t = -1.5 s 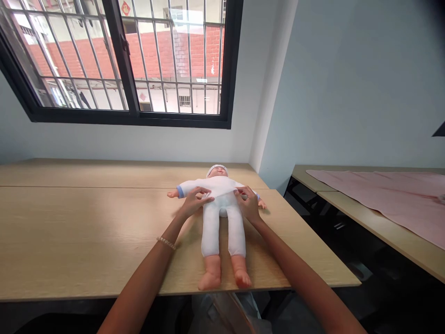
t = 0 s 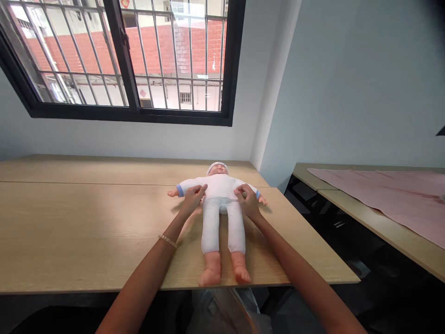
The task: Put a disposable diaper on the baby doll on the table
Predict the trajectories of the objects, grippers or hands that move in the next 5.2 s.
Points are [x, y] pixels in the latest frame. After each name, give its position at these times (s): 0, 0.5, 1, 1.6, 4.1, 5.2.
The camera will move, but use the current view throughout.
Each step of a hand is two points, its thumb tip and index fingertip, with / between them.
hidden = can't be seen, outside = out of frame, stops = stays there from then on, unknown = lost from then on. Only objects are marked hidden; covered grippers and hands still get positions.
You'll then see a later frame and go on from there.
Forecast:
baby doll in white outfit: [221, 201] [221, 201] [221, 201] [222, 201] [219, 191] [219, 193]
left hand: [208, 185]/[201, 197] [217, 192]/[221, 188] [209, 184]/[215, 194] [213, 195]/[210, 196] [206, 183]/[208, 183] unknown
right hand: [236, 191]/[237, 195] [228, 195]/[223, 189] [229, 193]/[230, 203] [228, 201]/[228, 196] [230, 184]/[229, 182] [231, 193]/[235, 194]

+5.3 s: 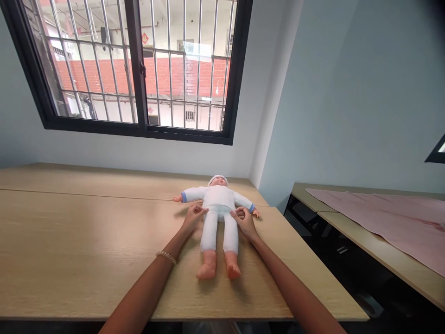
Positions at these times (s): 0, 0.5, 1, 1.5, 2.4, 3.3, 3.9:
left hand: [209, 208]/[203, 212] [209, 208]/[207, 214] [209, 209]/[208, 210] [208, 208]/[206, 215] [203, 216]/[205, 219] [205, 216]/[204, 221] [220, 204]/[219, 202]
right hand: [232, 212]/[236, 213] [234, 209]/[236, 215] [236, 209]/[232, 208] [238, 209]/[232, 219] [238, 215]/[231, 217] [241, 214]/[238, 216] [228, 213]/[224, 205]

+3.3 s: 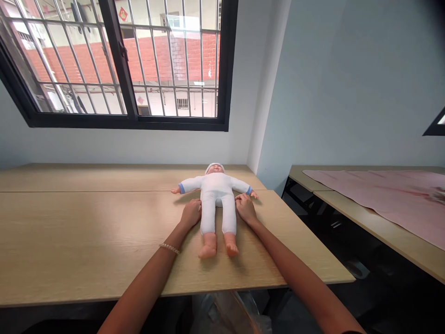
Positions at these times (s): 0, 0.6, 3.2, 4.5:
white disposable diaper: [227, 314] [227, 314] hidden [252, 243]
left hand: [203, 203]/[202, 209] [217, 191]/[216, 189] [199, 214]/[201, 219] [197, 201]/[222, 205]
right hand: [238, 199]/[235, 201] [225, 199]/[222, 191] unknown

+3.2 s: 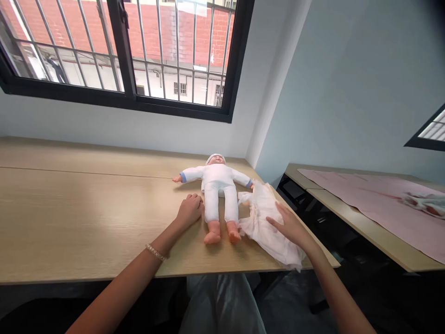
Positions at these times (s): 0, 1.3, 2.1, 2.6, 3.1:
white disposable diaper: hidden [251, 231] [279, 193] [274, 244] [272, 244]
left hand: [202, 202]/[203, 207] [203, 189]/[227, 194] stops

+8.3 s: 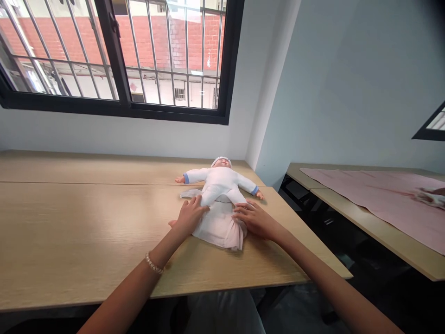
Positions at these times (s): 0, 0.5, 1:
white disposable diaper: [220, 221] [222, 221] [222, 211]

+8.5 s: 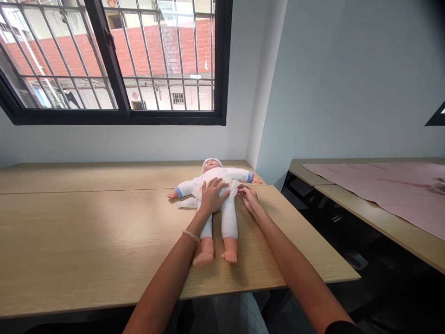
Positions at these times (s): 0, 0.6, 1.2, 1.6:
left hand: [229, 190]/[230, 186] [229, 191]/[230, 186] [227, 191]/[229, 186] [228, 193]/[239, 185]
right hand: [239, 191]/[240, 186] [234, 190]/[236, 188] [245, 184]/[248, 183] [238, 183]/[240, 179]

